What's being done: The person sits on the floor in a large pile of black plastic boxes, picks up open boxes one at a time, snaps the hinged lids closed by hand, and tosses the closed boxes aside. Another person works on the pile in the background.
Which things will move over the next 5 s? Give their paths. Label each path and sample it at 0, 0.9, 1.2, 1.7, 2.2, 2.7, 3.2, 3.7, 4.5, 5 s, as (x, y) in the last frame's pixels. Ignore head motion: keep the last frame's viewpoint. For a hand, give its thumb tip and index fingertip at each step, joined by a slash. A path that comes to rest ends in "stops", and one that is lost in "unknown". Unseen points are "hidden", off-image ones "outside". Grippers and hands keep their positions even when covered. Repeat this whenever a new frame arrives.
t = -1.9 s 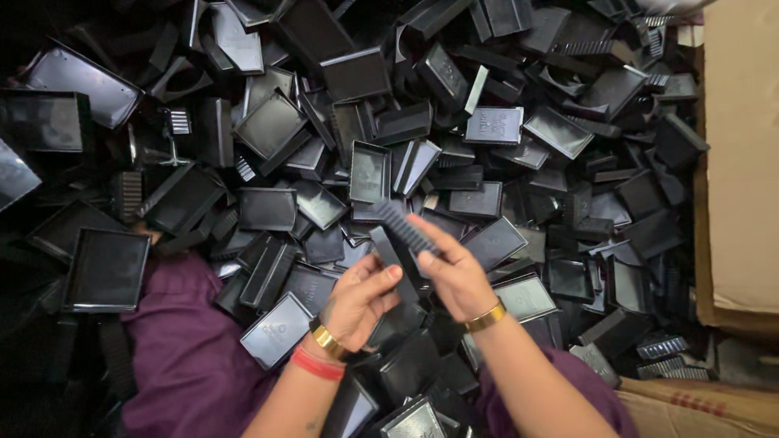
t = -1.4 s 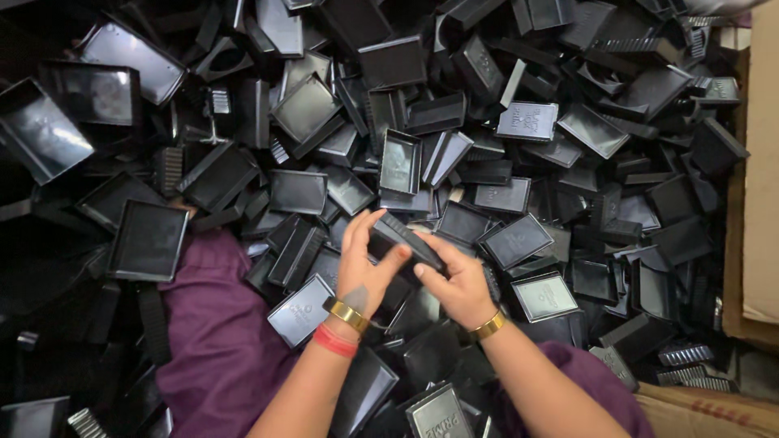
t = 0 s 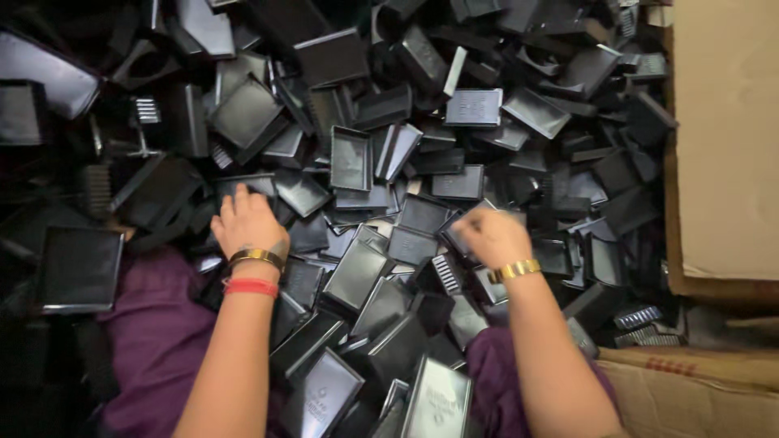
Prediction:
black plastic box half: (246, 192) (260, 257) (307, 262) (355, 275) (353, 266) hidden hidden hidden hidden hidden
black plastic box: hidden (415, 212) (411, 213) (376, 251) (355, 262) (302, 369) (302, 369) (302, 369) (302, 369) hidden
black plastic box: hidden hidden hidden hidden hidden hidden (275, 222) (302, 236) (311, 244) (347, 249)
left hand: (263, 226)/(258, 208) (293, 274)/(265, 231) (314, 249)/(299, 212) (358, 262)/(351, 222) (349, 247)/(336, 227) (314, 239)/(292, 225) (259, 224)/(250, 207) (315, 245)/(288, 228) (291, 248)/(288, 201) (340, 260)/(339, 211)
right hand: (455, 229)/(465, 232) (446, 219)/(456, 202) (437, 212)/(442, 188) (385, 267)/(385, 231) (372, 287)/(373, 241) (463, 194)/(452, 199) (391, 251)/(398, 222) (407, 248)/(404, 213) (412, 245)/(415, 227) (422, 223)/(425, 195)

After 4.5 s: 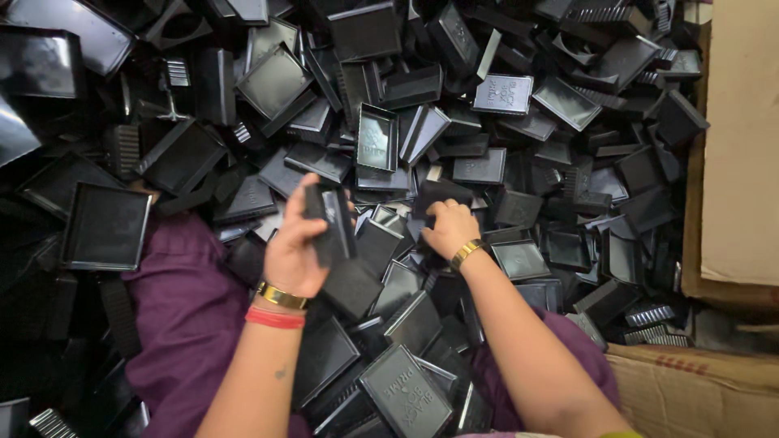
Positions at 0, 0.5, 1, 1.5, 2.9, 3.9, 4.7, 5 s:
black plastic box: (331, 223) (366, 231) (384, 234) (382, 240) (402, 301) hidden hidden hidden
black plastic box half: (442, 200) (441, 200) (401, 234) (393, 236) hidden hidden hidden hidden
black plastic box: hidden hidden hidden hidden (375, 235) (329, 278) (378, 216) (344, 241)
left hand: (314, 225)/(312, 177) (362, 240)/(362, 190) (382, 248)/(368, 200) (397, 261)/(380, 204) (316, 223)/(314, 221) (308, 212)/(287, 214) (331, 225)/(294, 172) (361, 259)/(325, 186)
right hand: (427, 232)/(431, 214) (440, 210)/(446, 182) (400, 254)/(403, 220) (400, 261)/(392, 221) (400, 257)/(385, 214) (358, 277)/(345, 255) (405, 214)/(388, 194) (377, 249)/(361, 218)

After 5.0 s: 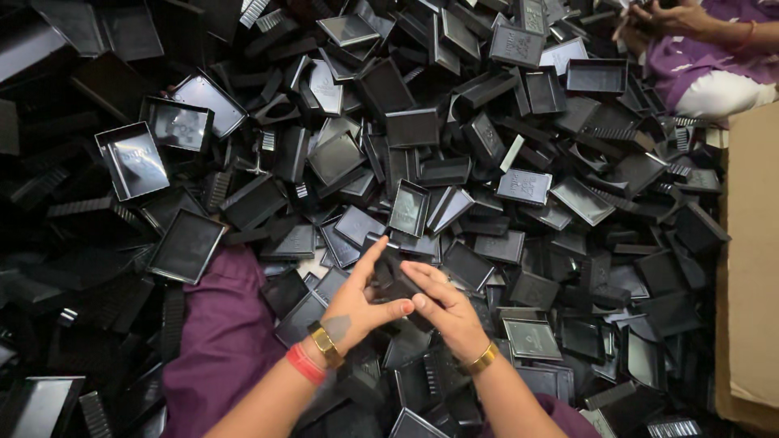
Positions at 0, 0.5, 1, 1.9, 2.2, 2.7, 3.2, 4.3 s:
black plastic box: (397, 280) (473, 318) (423, 358) stops
black plastic box: hidden hidden hidden hidden hidden (480, 293) (452, 258) (395, 299)
left hand: (404, 304)/(381, 239) (468, 376)/(443, 307) (320, 265)/(329, 240) (298, 231)/(301, 227) (248, 180)/(248, 178) (309, 253)/(299, 204) (382, 256)/(363, 221) (388, 293)/(377, 280)
right hand: (418, 298)/(407, 269) (507, 265)/(481, 283) (446, 262)/(445, 263) (510, 256)/(502, 254) (459, 286)/(495, 269) (473, 305)/(493, 269) (459, 258)/(460, 228) (423, 326)/(407, 291)

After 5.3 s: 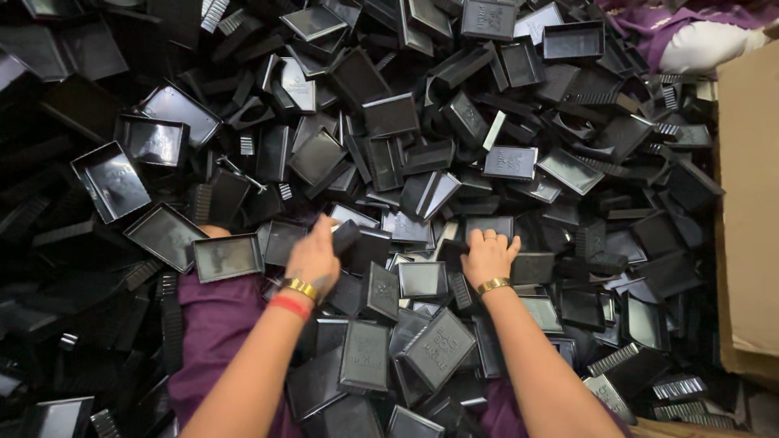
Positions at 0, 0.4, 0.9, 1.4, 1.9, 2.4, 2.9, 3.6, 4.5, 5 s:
black plastic box: hidden (426, 192) (421, 279) (402, 273) (403, 283) (460, 334) (474, 349) (504, 334) (504, 334) hidden
black plastic box: hidden hidden hidden hidden hidden hidden hidden hidden (423, 252) (407, 266)
left hand: (340, 234)/(333, 207) (359, 241)/(341, 214) (405, 282)/(397, 243) (406, 299)/(383, 240) (415, 302)/(392, 247) (465, 373)/(444, 308) (460, 376)/(465, 337) (427, 309)/(420, 268) (441, 267)/(425, 237) (409, 276)/(407, 252)
right hand: (458, 254)/(469, 235) (423, 177)/(440, 175) (437, 268)/(434, 237) (424, 296)/(416, 269) (424, 291)/(415, 266) (518, 272)/(468, 297) (526, 256)/(479, 296) (543, 326)/(527, 291) (505, 268)/(516, 250) (426, 275)/(432, 237)

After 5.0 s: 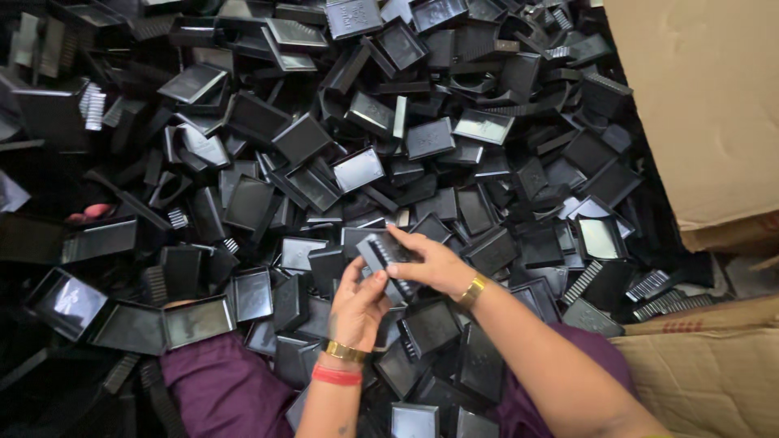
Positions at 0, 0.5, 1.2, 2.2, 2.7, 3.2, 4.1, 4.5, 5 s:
black plastic box: (385, 264) (376, 267) (389, 372) hidden hidden hidden hidden hidden hidden
black plastic box: hidden hidden hidden (451, 227) (423, 239) (412, 221) (372, 238) (313, 409) (313, 409)
left hand: (379, 275)/(373, 253) (372, 273)/(342, 255) (346, 278)/(301, 256) (408, 250)/(410, 235) (364, 256)/(368, 228) (367, 247)/(365, 240) (372, 235)/(342, 223) (372, 317)/(376, 310) (294, 256)/(289, 257)
right hand: (397, 268)/(392, 230) (387, 299)/(374, 257) (451, 225)/(484, 205) (458, 229)/(470, 215) (413, 267)/(424, 235) (402, 227)/(418, 206) (379, 259)/(372, 223) (425, 249)/(401, 283) (384, 258)/(371, 240)

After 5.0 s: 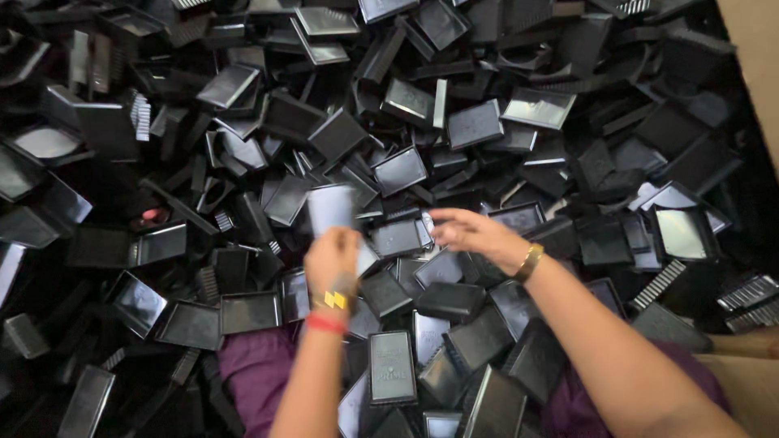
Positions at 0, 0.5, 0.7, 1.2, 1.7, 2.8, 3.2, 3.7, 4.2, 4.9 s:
black plastic box: hidden (500, 196) (451, 201) (410, 235) (476, 267) hidden hidden hidden hidden hidden
black plastic box: hidden hidden hidden hidden hidden (459, 216) (459, 212) (426, 227) (423, 332) (396, 333)
left hand: (356, 230)/(351, 232) (331, 227)/(325, 190) (325, 242)/(331, 194) (397, 258)/(354, 217) (485, 294)/(438, 254) (321, 202)/(315, 198) (388, 151)/(365, 154) (406, 220)/(385, 209) (403, 273)/(405, 282) (385, 228)/(402, 202)
right hand: (444, 231)/(429, 214) (501, 174)/(491, 177) (467, 193)/(448, 183) (456, 231)/(429, 217) (506, 203)/(478, 229) (461, 213)/(446, 209) (472, 199)/(450, 203) (444, 223)/(427, 204) (450, 304)/(427, 303) (457, 228)/(461, 207)

